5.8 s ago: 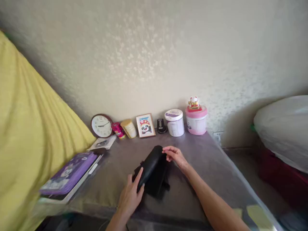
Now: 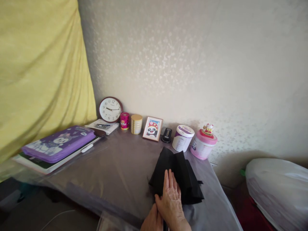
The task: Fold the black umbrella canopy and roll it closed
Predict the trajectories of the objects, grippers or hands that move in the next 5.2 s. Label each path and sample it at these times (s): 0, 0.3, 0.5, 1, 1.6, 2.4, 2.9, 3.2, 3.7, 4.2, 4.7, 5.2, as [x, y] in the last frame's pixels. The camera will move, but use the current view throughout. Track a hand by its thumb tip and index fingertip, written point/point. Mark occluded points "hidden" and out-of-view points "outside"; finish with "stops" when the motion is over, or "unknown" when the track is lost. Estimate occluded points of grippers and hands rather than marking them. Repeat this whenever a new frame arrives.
left hand: [159, 216]/[162, 199] [160, 218]/[164, 201] [157, 221]/[163, 206] [159, 228]/[162, 202] [157, 225]/[163, 199] unknown
right hand: [162, 194]/[166, 170] [160, 190]/[165, 169] [162, 188]/[166, 167] [164, 176]/[161, 164] [161, 173]/[157, 170] [159, 186]/[153, 183] [158, 199]/[152, 196] [158, 197]/[152, 196] [156, 197]/[151, 197] [195, 197]/[204, 185] [180, 188]/[182, 178] [170, 178]/[168, 168]

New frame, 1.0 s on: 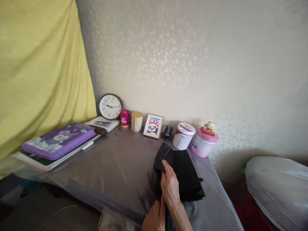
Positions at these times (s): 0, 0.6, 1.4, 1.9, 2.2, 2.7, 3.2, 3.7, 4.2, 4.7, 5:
right hand: [165, 173]/[161, 162] [161, 171]/[158, 167] [159, 183]/[153, 180] [159, 195]/[153, 193] [158, 194]/[152, 193] [157, 194]/[152, 194] [196, 195]/[205, 182] [180, 185]/[183, 175] [171, 176]/[169, 166] [166, 176]/[162, 166] [161, 180]/[159, 170]

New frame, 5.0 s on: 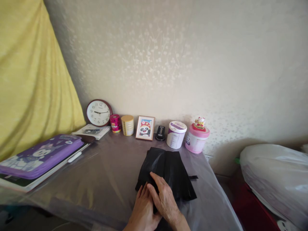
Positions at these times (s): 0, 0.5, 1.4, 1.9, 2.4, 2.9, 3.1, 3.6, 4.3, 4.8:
left hand: [158, 209]/[157, 188] [147, 188]/[151, 194] [159, 163]/[160, 155] [161, 170]/[165, 164] [161, 184]/[162, 171] [158, 193]/[160, 178] [159, 194]/[160, 178] [156, 192]/[159, 179] [154, 193]/[156, 182] [140, 189]/[145, 195]
right hand: [151, 185]/[150, 173] [150, 193]/[144, 185] [148, 195]/[143, 191] [147, 197]/[144, 193] [180, 195]/[178, 185] [183, 185]/[188, 179] [179, 185]/[184, 178] [164, 174]/[161, 171] [151, 180]/[152, 171] [149, 191]/[145, 186]

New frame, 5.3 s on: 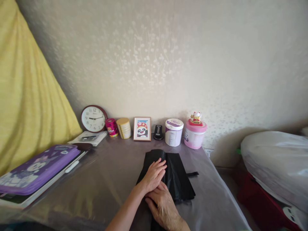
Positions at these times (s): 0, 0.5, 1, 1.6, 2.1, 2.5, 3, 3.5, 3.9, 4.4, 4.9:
left hand: [164, 170]/[168, 166] [154, 161]/[156, 155] [160, 170]/[166, 167] [160, 183]/[162, 171] [158, 187]/[160, 173] [158, 187]/[160, 173] [157, 187]/[157, 173] [145, 185]/[150, 177] [155, 175]/[161, 170] [164, 171]/[169, 167] [152, 162]/[153, 154]
right hand: [147, 199]/[142, 198] [148, 199]/[142, 197] [148, 200]/[143, 201] [186, 180]/[187, 173] [185, 178]/[182, 179] [176, 184]/[176, 175] [164, 171]/[160, 166] [154, 179]/[153, 171] [147, 197]/[142, 190] [149, 200]/[141, 195] [150, 199]/[141, 196]

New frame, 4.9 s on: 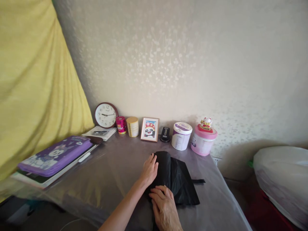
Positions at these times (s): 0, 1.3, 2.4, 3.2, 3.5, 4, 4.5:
left hand: [159, 163]/[159, 155] [162, 197]/[160, 180] [160, 196]/[159, 180] [147, 185]/[150, 180] [171, 180]/[176, 176] [163, 162]/[166, 157] [167, 182]/[163, 174]
right hand: [155, 199]/[147, 195] [194, 191]/[195, 184] [175, 180]/[176, 171] [157, 197]/[153, 186] [154, 202]/[150, 188] [157, 202]/[149, 190] [160, 215]/[154, 199]

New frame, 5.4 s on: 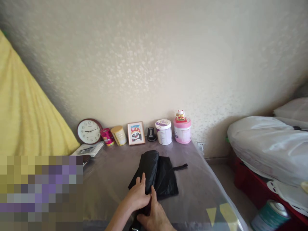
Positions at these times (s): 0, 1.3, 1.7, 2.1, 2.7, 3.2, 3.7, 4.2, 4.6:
left hand: [149, 193]/[144, 173] [143, 197]/[139, 175] [146, 198]/[140, 175] [146, 200]/[140, 176] [146, 203]/[141, 179] [146, 204]/[140, 184] [147, 202]/[140, 189] unknown
right hand: [145, 218]/[153, 186] [155, 178]/[154, 176] [165, 187]/[161, 177] [176, 176]/[175, 171] [166, 182]/[171, 174] [150, 177]/[153, 167] [140, 185]/[137, 176] [138, 189]/[135, 187] [139, 193]/[138, 195]

